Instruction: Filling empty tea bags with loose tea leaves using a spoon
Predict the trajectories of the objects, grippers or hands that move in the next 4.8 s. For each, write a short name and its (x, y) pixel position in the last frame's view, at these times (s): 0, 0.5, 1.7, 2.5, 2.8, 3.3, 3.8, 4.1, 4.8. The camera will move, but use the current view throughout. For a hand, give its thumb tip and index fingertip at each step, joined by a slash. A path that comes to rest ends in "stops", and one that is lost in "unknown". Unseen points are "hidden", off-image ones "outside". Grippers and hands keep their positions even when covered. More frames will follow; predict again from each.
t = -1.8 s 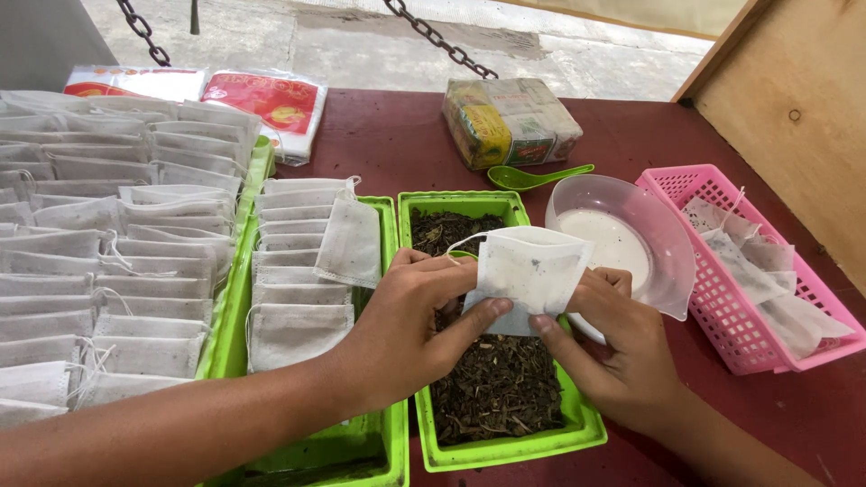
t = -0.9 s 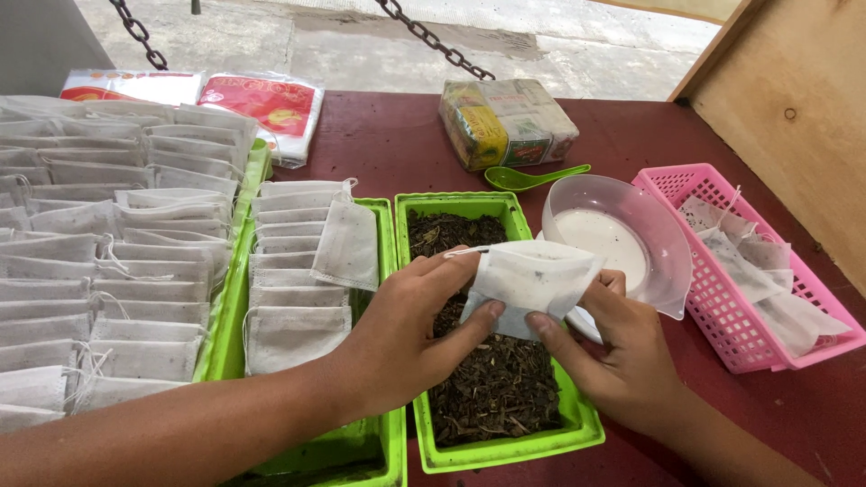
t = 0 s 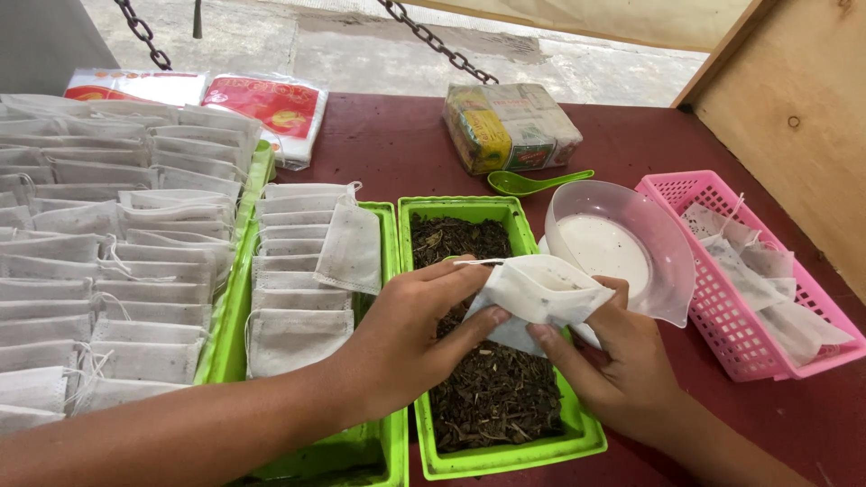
white tea bag filled with tea leaves: (534, 303) (537, 305) (532, 298) (527, 299) (562, 285) (652, 227) (627, 235) (615, 242) (615, 242)
left hand: (506, 311)/(495, 309) (503, 313)/(503, 291) (513, 321)/(505, 301) (512, 308)/(488, 305) (542, 297)/(539, 285) (622, 221)/(606, 205) (625, 214)/(627, 175) (620, 177)/(607, 168) (603, 211)/(600, 192)
right hand: (540, 334)/(535, 300) (537, 335)/(539, 324) (542, 327)/(535, 299) (534, 322)/(533, 292) (574, 307)/(567, 275) (668, 233)/(670, 223) (661, 234)/(675, 207) (674, 224)/(658, 215) (669, 228)/(644, 221)

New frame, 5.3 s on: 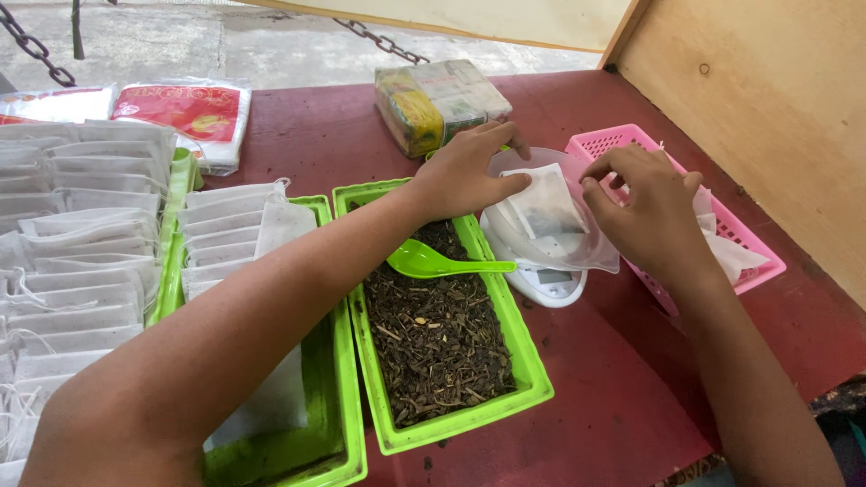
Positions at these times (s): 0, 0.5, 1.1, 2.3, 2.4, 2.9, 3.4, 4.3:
right hand: (591, 185)/(586, 191) (578, 191)/(576, 198) (581, 197)/(584, 192) stops

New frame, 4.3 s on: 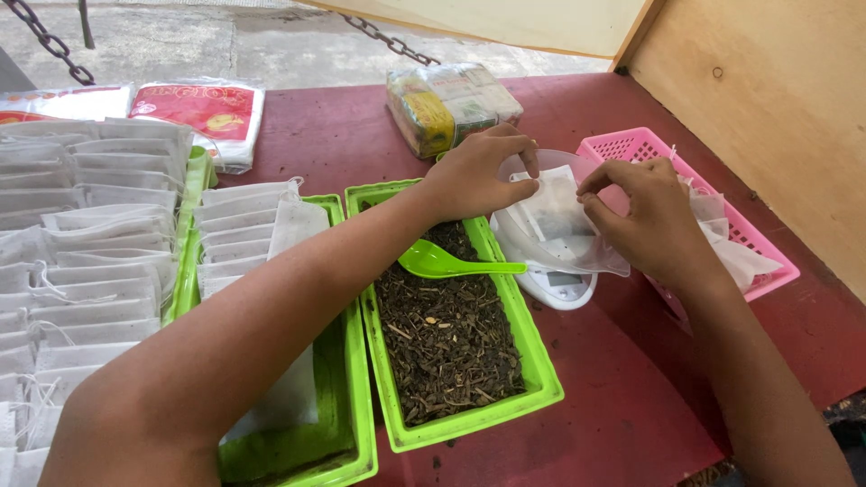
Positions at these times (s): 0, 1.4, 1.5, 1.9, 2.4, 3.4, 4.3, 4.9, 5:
white tea bag filled with tea leaves: (551, 206) (551, 206) (551, 206) (551, 206) (551, 206) (552, 207) (538, 157) (291, 287) (294, 298)
left hand: (536, 185)/(535, 176) (533, 185)/(537, 181) (533, 185)/(537, 181) (532, 185)/(536, 182) (531, 186)/(535, 182) (538, 180)/(532, 141) (513, 145)/(483, 160) (302, 291)/(279, 279) (302, 306)/(271, 290)
right hand: (590, 204)/(581, 199) (588, 202)/(583, 202) (588, 202)/(582, 202) (587, 202)/(582, 202) (585, 205)/(593, 200) (580, 211)/(577, 196) (580, 194)/(566, 168) (322, 288)/(311, 275) (323, 291)/(319, 271)

